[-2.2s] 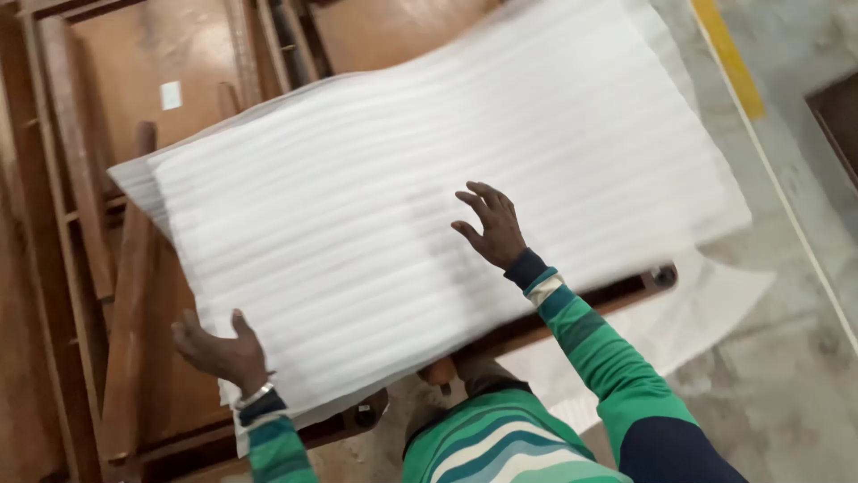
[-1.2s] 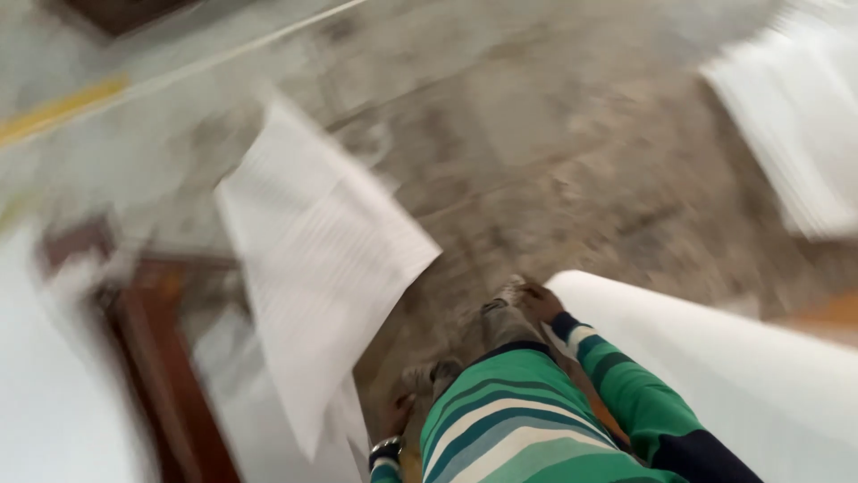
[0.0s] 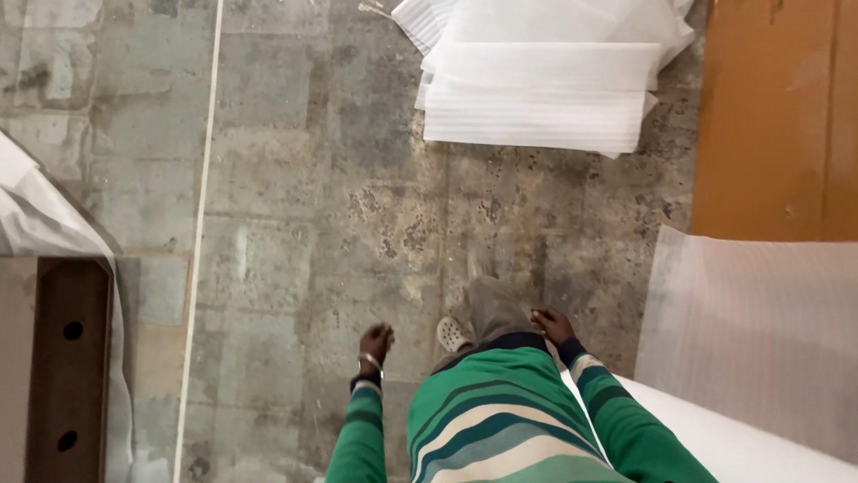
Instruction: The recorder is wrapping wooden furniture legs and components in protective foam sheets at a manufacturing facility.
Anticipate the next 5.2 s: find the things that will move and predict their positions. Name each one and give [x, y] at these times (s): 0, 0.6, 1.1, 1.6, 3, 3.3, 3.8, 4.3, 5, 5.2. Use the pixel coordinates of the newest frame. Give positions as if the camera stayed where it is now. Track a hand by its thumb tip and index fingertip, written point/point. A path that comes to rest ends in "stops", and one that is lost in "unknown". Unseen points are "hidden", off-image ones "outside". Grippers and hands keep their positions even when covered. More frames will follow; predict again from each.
long white foam sheet: [539, 70] [539, 70] [539, 70] [621, 133] [782, 91] [801, 82] outside outside [749, 243] [793, 263]
left hand: [391, 319]/[391, 317] [417, 240]/[413, 235] [419, 227]/[414, 220] [424, 193]/[420, 189] [745, 38]/[744, 30] [793, 16]/[781, 28] outside outside [605, 139]/[588, 137] [634, 132]/[639, 148]
right hand: [536, 310]/[531, 307] [492, 223]/[495, 223] [486, 148]/[492, 138] [528, 134]/[526, 132] [735, 185]/[736, 168] [746, 180]/[806, 167] [826, 262]/outside [606, 284]/[622, 257] [608, 254]/[629, 259] [656, 262]/[672, 285]

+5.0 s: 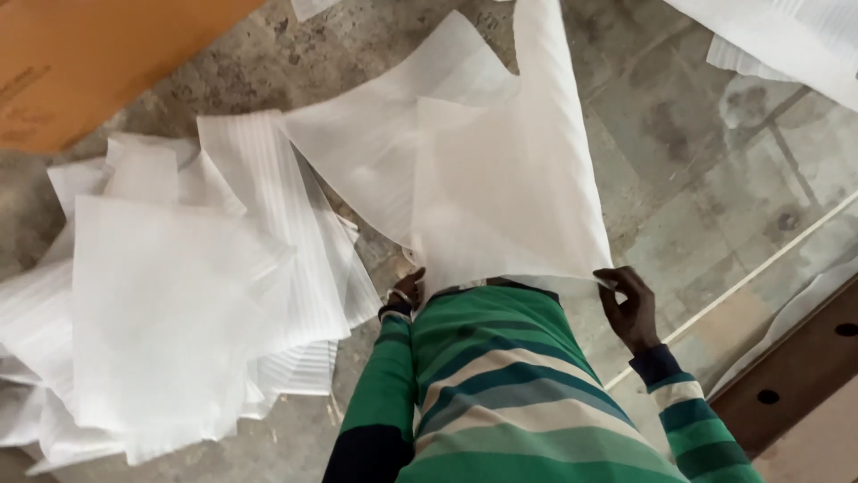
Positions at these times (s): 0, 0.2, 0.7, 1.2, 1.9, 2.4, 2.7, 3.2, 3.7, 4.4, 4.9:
long white foam sheet: [469, 174] [486, 160] [464, 160] [508, 144] [629, 135] outside outside outside outside outside outside
left hand: [423, 269]/[420, 276] [422, 262]/[424, 251] [473, 220]/[470, 177] [527, 233]/[547, 191] [625, 211]/[670, 192] outside outside outside outside outside outside
right hand: [602, 282]/[597, 271] [601, 266]/[607, 254] [580, 215]/[578, 215] [560, 210]/[554, 209] [700, 138]/[668, 129] [605, 40]/[586, 0] outside outside outside outside outside

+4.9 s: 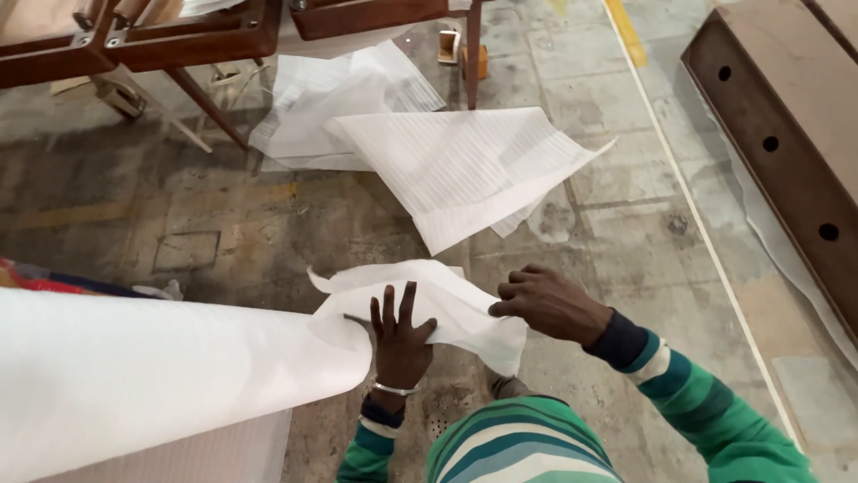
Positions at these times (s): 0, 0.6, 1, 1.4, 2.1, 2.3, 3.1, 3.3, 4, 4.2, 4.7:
long white foam sheet: [429, 302] [436, 307] [429, 308] [423, 309] [448, 300] [452, 300] [463, 294] [457, 283] [469, 269] [465, 273] [437, 352]
left hand: [429, 334]/[435, 326] [433, 337]/[438, 334] [423, 327]/[427, 320] [403, 328]/[404, 319] [406, 328]/[399, 322] [419, 340]/[412, 331] [451, 366]/[444, 357] [435, 355]/[437, 342] [447, 343]/[440, 340] [409, 329]/[408, 320] outside
right hand: [515, 311]/[496, 314] [538, 306]/[509, 291] [524, 346]/[516, 323] [517, 317]/[510, 304] [541, 250]/[530, 245] [549, 239]/[537, 233] [568, 237]/[540, 234] [566, 242]/[551, 233] [609, 228]/[596, 219] [602, 251]/[603, 238] [613, 453]/[617, 445]

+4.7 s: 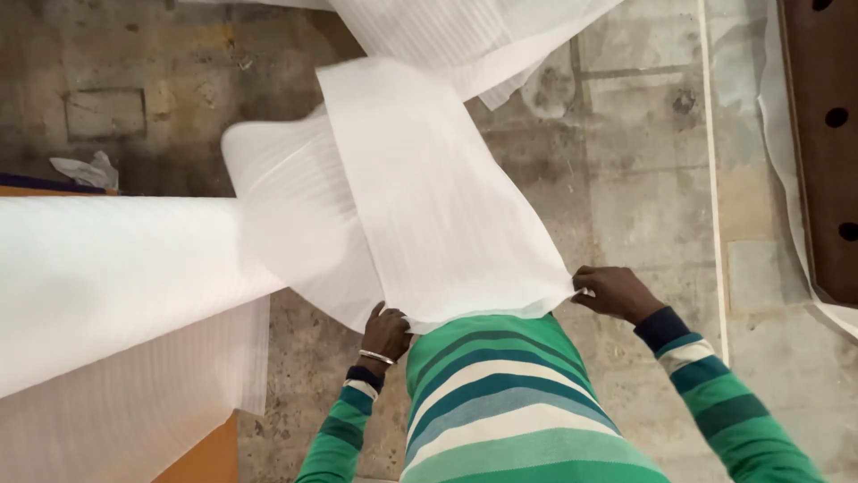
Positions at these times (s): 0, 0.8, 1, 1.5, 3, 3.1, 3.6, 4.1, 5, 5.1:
long white foam sheet: [402, 208] [408, 240] [429, 237] [455, 253] [468, 272] [470, 274] [453, 274] [445, 277] stops
left hand: [407, 328]/[406, 329] [452, 306]/[446, 302] [483, 310]/[480, 306] [442, 327]/[443, 322] [362, 301]/[346, 323] [364, 295]/[373, 311] [319, 338]/[326, 346] [317, 350]/[322, 357] [300, 306]/[282, 310] [313, 311]/[289, 314]
right hand: [575, 299]/[579, 291] [567, 280]/[563, 250] [497, 306]/[478, 274] [521, 323]/[519, 313] [519, 309]/[516, 299] [518, 309]/[514, 299] [524, 306]/[530, 301] [501, 321]/[495, 310] [490, 317]/[484, 319] [481, 304]/[476, 303]

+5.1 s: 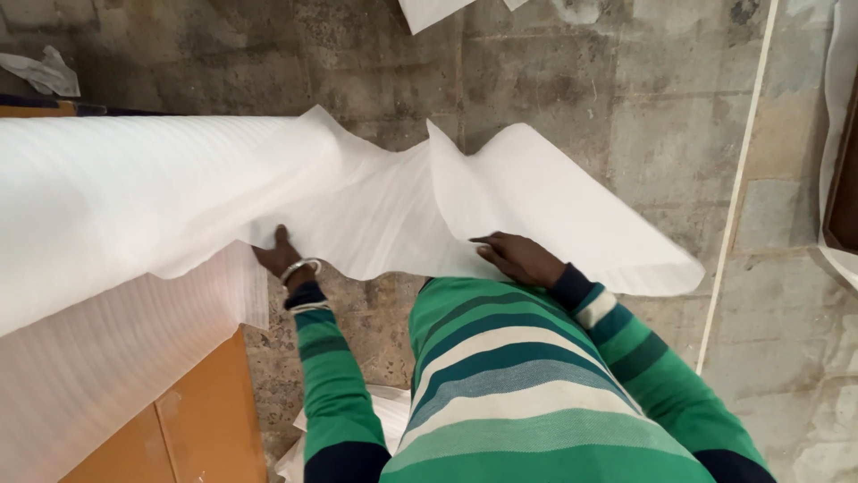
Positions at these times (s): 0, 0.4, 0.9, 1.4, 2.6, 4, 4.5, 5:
long white foam sheet: [436, 208] [429, 196] [425, 196] [425, 195] [419, 200] [441, 203] [430, 129] [453, 114]
left hand: [282, 227]/[254, 228] [316, 254]/[285, 255] [393, 266]/[388, 255] [447, 252]/[434, 266] [424, 235]/[448, 237] [373, 265]/[375, 259] [349, 114]/[371, 120] [384, 216]/[400, 226]
right hand: [481, 249]/[472, 243] [447, 246]/[444, 241] [454, 249]/[467, 257] [452, 231]/[445, 216] [433, 260]/[418, 234] [616, 258]/[608, 235] [698, 106]/[693, 84] [616, 233]/[598, 219]

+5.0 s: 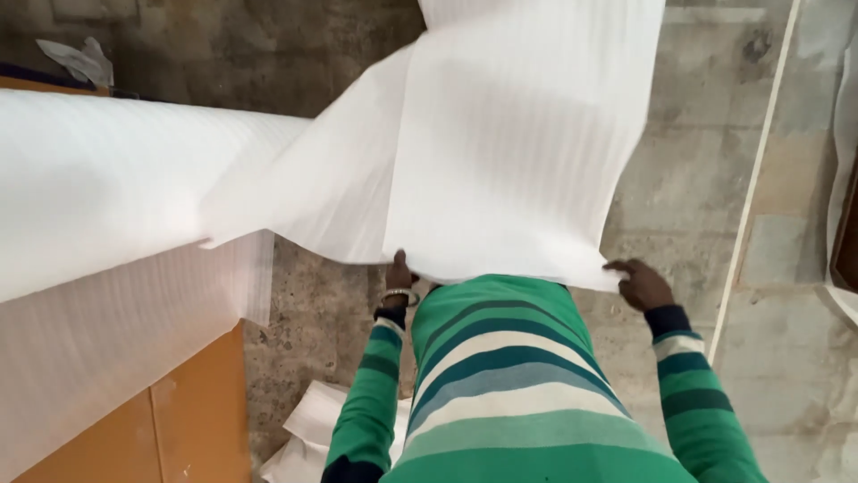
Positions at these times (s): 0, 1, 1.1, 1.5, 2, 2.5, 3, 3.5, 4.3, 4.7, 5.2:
long white foam sheet: [469, 161] [374, 174] [366, 169] [368, 193] [360, 201] [379, 231] [392, 171] [431, 204] [487, 222] [497, 210] [491, 252]
left hand: [399, 251]/[414, 262] [447, 249]/[412, 217] [418, 242]/[371, 213] [424, 201]/[420, 209] [433, 201]/[435, 189] [382, 83]/[348, 41] [220, 124]/[176, 89] [330, 365]/[357, 334] [372, 333]/[355, 316] [445, 361]/[416, 362] [431, 365]/[430, 336]
right hand: [625, 284]/[607, 268] [473, 193]/[451, 171] [473, 189]/[452, 167] [456, 216]/[432, 188] [439, 221]/[444, 175] [422, 181]/[485, 117] [509, 207]/[517, 196] [612, 82]/[617, 71] [565, 201]/[588, 163] [549, 116]/[534, 92] [552, 108]/[545, 111]

